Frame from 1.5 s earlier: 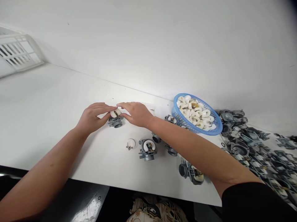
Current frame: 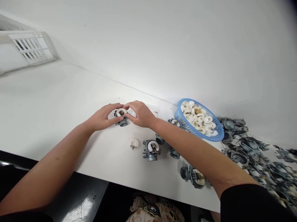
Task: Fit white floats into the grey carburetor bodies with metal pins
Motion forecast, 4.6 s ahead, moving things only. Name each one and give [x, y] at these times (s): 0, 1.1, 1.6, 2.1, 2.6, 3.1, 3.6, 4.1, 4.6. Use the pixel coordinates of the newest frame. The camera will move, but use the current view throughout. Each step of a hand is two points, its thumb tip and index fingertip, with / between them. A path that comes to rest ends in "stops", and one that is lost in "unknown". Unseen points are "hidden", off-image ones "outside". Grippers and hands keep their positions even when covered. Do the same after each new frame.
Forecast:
thin metal pin: hidden hidden hidden hidden hidden [139, 108] [129, 117] stops
right hand: [125, 114]/[123, 110] [145, 114]/[143, 110] [143, 115]/[141, 114] [143, 117]/[140, 116] [145, 113]/[146, 114] [140, 110]/[141, 112] [129, 117]/[131, 119] [128, 116]/[130, 119] [128, 118]/[129, 120]

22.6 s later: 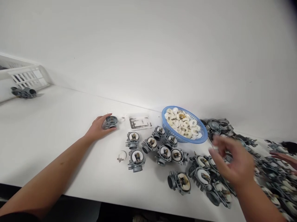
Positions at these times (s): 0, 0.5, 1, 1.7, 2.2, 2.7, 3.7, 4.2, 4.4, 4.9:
grey carburetor body: [111, 122] [109, 123] [111, 123] [108, 125] [101, 127] stops
white plastic float: hidden [170, 111] [169, 109] [126, 119] [112, 123] [110, 126] [109, 119] [108, 120] [109, 121] [114, 121]
left hand: [116, 128]/[111, 115] [115, 130]/[112, 117] [116, 131]/[114, 119] [117, 130]/[115, 116] [110, 123]/[113, 119] [112, 126]/[111, 124] [107, 122]/[104, 120] [108, 121]/[109, 118] [110, 121]/[110, 117] [116, 131]/[112, 114]
right hand: [210, 148]/[212, 140] [167, 114]/[170, 109] [171, 109]/[170, 110] [128, 116]/[132, 119] [115, 119]/[118, 122] [111, 121]/[112, 123] [112, 123]/[109, 116] [111, 124]/[109, 123] [111, 125]/[112, 124] [117, 124]/[116, 124]

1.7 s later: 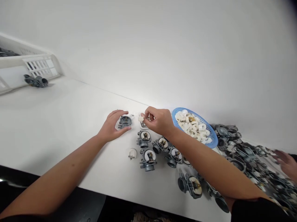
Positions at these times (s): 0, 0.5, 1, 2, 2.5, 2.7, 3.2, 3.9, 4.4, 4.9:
white plastic float: [142, 118] [127, 120] [126, 123] [123, 116] [122, 117] [122, 118] [126, 118] [124, 117] [124, 119] [125, 120]
left hand: [130, 128]/[128, 113] [125, 120]/[128, 117] [127, 124]/[126, 121] [121, 118]/[118, 117] [121, 117]/[122, 114] [123, 118]/[123, 114] [127, 129]/[123, 110] [128, 125]/[128, 114] [127, 124]/[126, 115] [128, 123]/[127, 117]
right hand: [145, 115]/[147, 118] [130, 116]/[132, 120] [128, 119]/[129, 120] [127, 121]/[123, 112] [126, 122]/[123, 120] [126, 123]/[125, 121] [129, 122]/[128, 121] [128, 122]/[126, 121] [130, 122]/[127, 121] [135, 121]/[134, 115]

